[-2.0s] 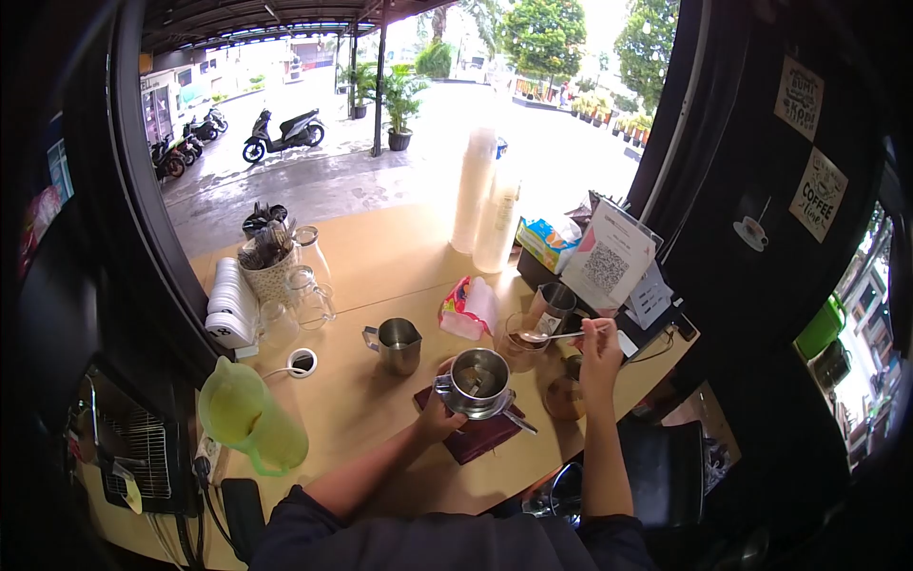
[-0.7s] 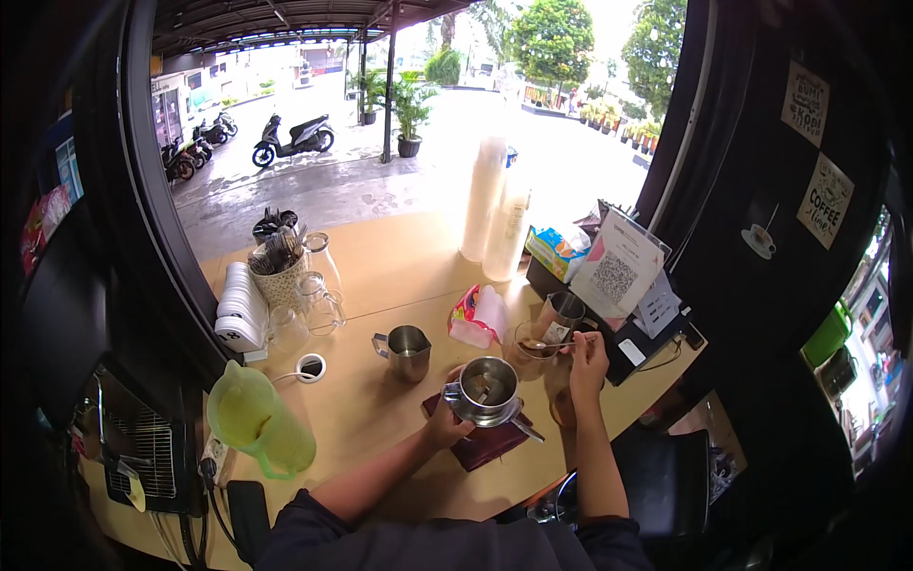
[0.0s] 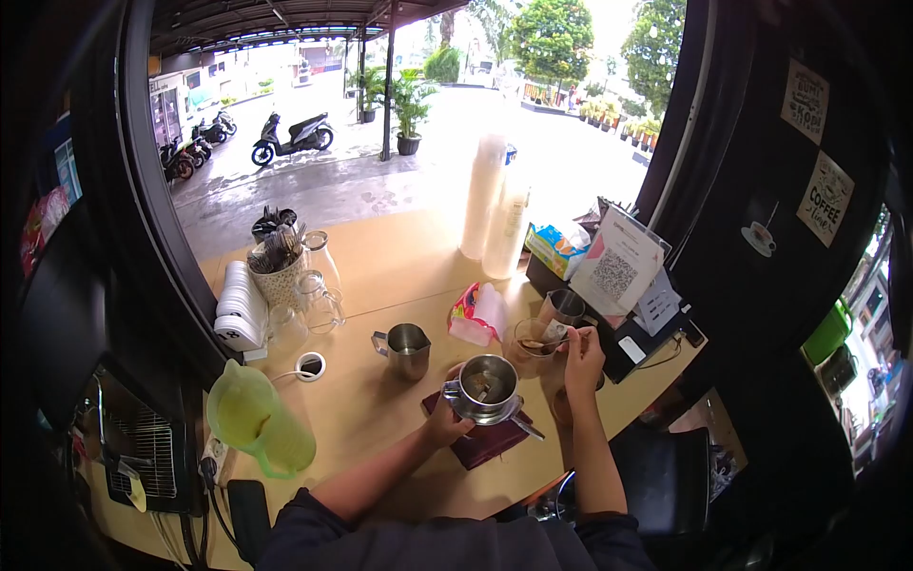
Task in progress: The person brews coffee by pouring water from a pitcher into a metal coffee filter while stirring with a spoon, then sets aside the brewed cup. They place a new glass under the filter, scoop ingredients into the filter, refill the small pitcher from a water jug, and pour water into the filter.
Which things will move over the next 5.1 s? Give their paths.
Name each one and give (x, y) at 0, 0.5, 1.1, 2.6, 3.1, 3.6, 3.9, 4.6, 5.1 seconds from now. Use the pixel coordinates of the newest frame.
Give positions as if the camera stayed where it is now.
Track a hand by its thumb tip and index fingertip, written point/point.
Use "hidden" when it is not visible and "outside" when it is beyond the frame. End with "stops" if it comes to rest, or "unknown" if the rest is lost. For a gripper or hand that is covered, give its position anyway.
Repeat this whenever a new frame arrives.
metal spoon: (549, 343) (548, 344) (549, 344) (544, 401) (539, 376) (549, 373) (593, 348) hidden hidden
right hand: (570, 328)/(571, 338) (570, 330)/(570, 340) (572, 336)/(572, 345) (591, 403)/(582, 400) (564, 358)/(557, 366) (593, 352)/(583, 360) (625, 353)/(612, 352) (552, 373)/(566, 363) (522, 419)/(529, 415)

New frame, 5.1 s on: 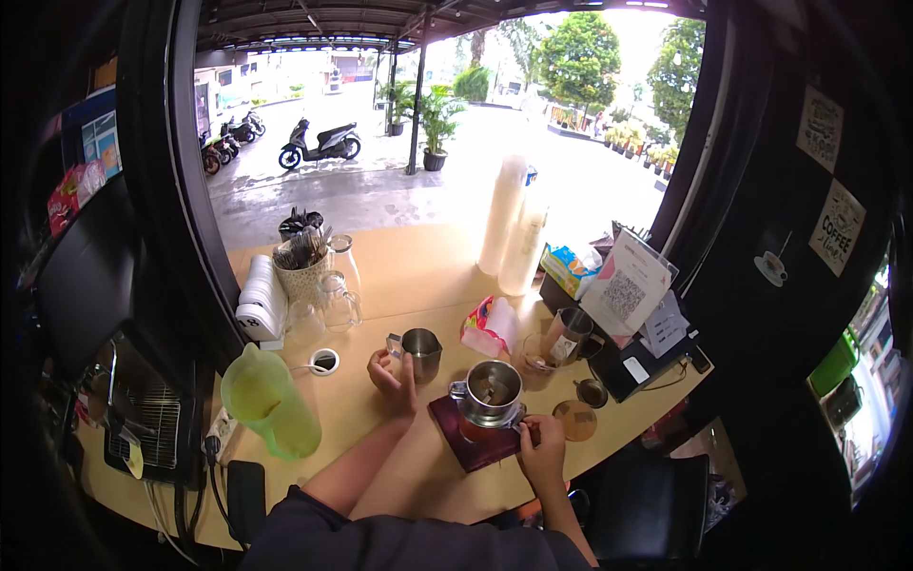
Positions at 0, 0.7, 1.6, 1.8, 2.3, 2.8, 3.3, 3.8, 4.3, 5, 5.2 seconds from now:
small steel pitcher: (419, 354) (419, 352) (446, 316) (461, 314) (464, 325) (473, 334) (474, 336) (476, 338) stops
metal spoon: (524, 427) (523, 430) (532, 427) (533, 425) (539, 417) (549, 414) (588, 377) (534, 393) stops
left hand: (404, 358)/(380, 350) (440, 374)/(394, 338) (465, 347)/(441, 297) (472, 347)/(453, 292) (474, 360)/(461, 305) (472, 364)/(469, 305) stops
right hand: (524, 427)/(530, 423) (512, 433)/(524, 428) (521, 427)/(531, 429) (528, 424)/(534, 428) (540, 417)/(544, 414) (558, 417)/(553, 412) (627, 406)/(624, 398) (541, 428)/(550, 413) (542, 413)/(551, 407) stops

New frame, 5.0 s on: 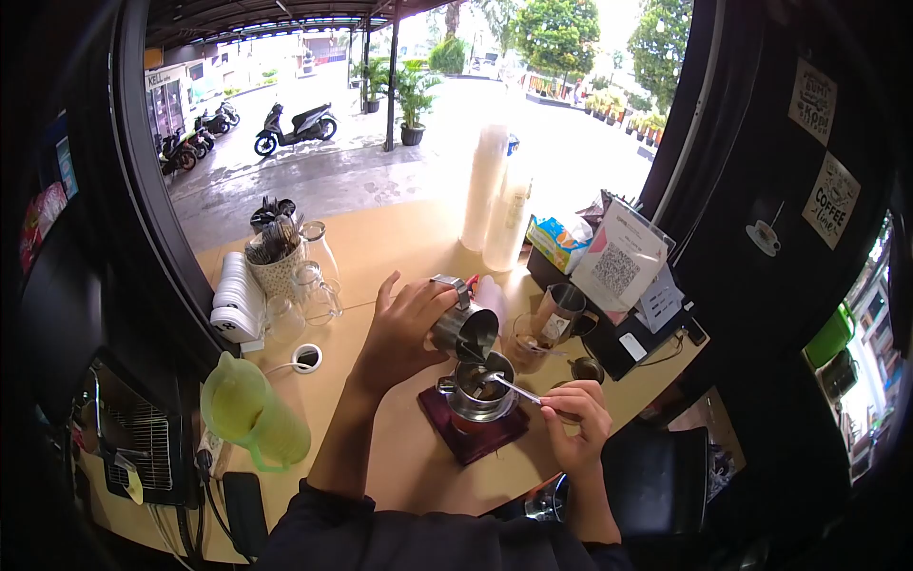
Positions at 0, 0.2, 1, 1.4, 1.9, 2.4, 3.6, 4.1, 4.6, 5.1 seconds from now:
right hand: (542, 406)/(550, 403) (544, 405)/(551, 401) (540, 402)/(547, 401) (542, 398)/(550, 396) (542, 396)/(547, 394) (544, 393)/(548, 392) (539, 393)/(543, 392) (538, 386)/(540, 386) stops

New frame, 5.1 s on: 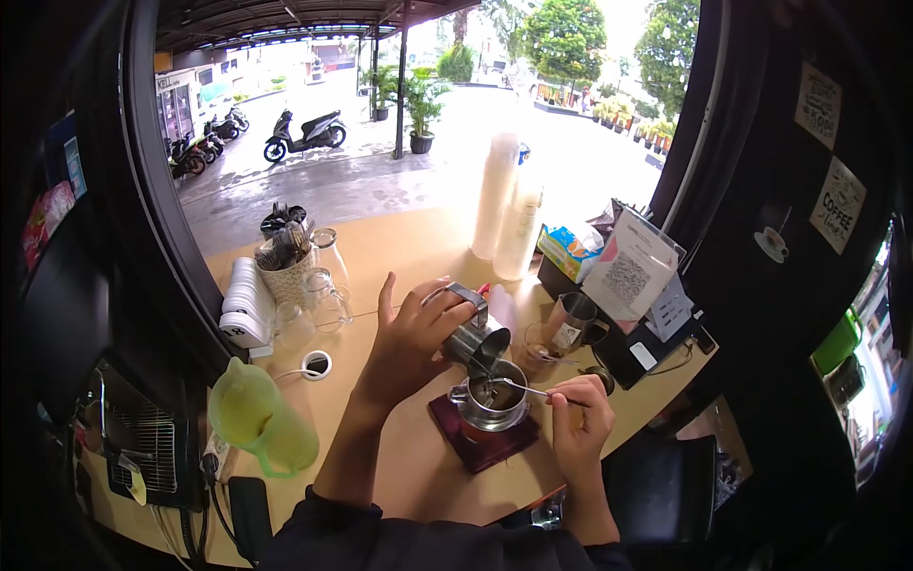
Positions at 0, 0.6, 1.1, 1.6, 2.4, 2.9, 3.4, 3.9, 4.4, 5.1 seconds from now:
small steel pitcher: (478, 341) (479, 343) (479, 344) (478, 344) (486, 345) (484, 342) (481, 345) (452, 320) (429, 350) (431, 357)
left hand: (456, 354)/(471, 312) (460, 355)/(467, 314) (461, 354)/(469, 315) (462, 353)/(470, 315) (467, 354)/(479, 325) (464, 350)/(474, 322) (461, 352)/(471, 315) (460, 353)/(439, 296) (446, 374)/(418, 331) (448, 377)/(438, 330)

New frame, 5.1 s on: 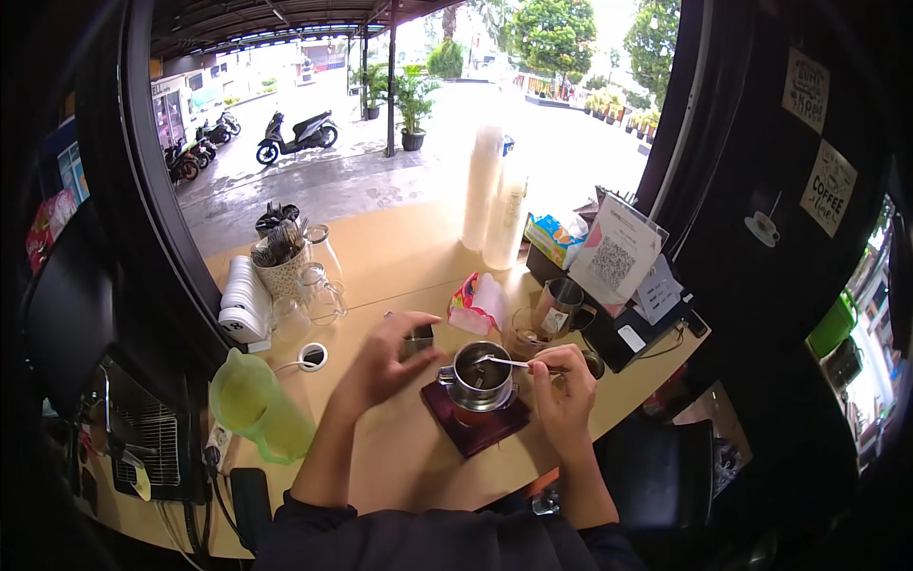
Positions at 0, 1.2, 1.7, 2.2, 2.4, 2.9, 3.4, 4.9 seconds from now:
metal coffee filter: (482, 375) (480, 369) (482, 364) (481, 362) (482, 364) (483, 364) (482, 363) (610, 353)
metal spoon: (519, 364) (521, 363) (528, 358) (531, 356) (532, 362) (536, 362) (547, 360) (641, 359)
left hand: (436, 359)/(425, 314) (484, 395)/(479, 323) (486, 388)/(481, 321) (484, 389)/(481, 317) (484, 397)/(482, 320) (486, 393)/(485, 323) (488, 393)/(483, 323) (624, 372)/(606, 318)
right hand: (532, 362)/(538, 364) (538, 360)/(542, 360) (545, 355)/(549, 355) (547, 355)/(551, 354) (549, 358)/(553, 360) (556, 361)/(556, 363) (598, 365)/(590, 367) (666, 365)/(658, 363)

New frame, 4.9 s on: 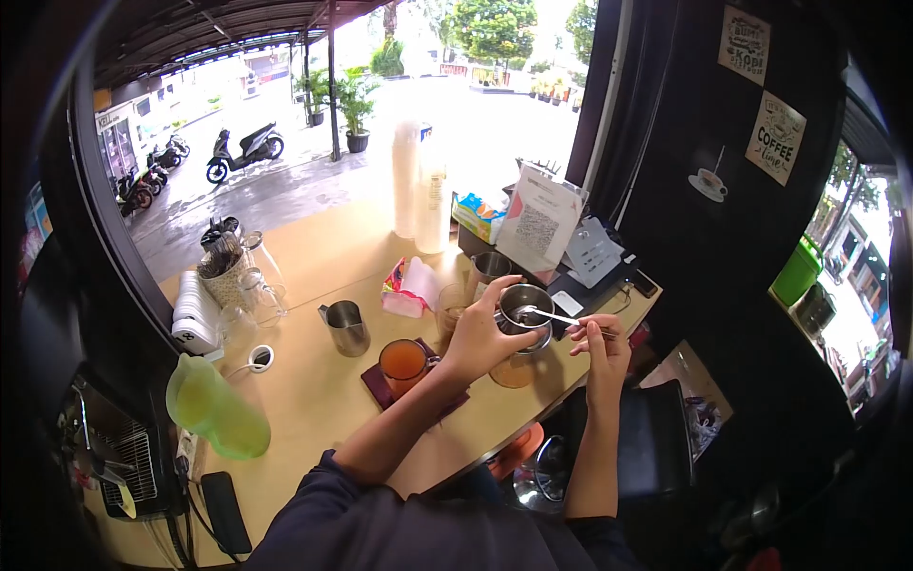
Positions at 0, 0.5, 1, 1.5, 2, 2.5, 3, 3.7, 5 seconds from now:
metal spoon: (556, 317) (569, 323) (559, 335) stops
left hand: (543, 332)/(519, 280) (556, 330)/(532, 289) (544, 336)/(527, 296) (545, 338)/(531, 292) (544, 336)/(530, 292) (544, 336)/(530, 293) (539, 340)/(526, 296) (539, 339)/(525, 295) (416, 403)/(388, 365)
right hand: (591, 322)/(583, 321) (587, 325)/(581, 323) (572, 336)/(567, 333) (570, 337)/(566, 334) (541, 354)/(554, 346) (536, 354)/(554, 349) (544, 357)/(552, 349) (545, 355)/(552, 347) (434, 345)/(428, 362)

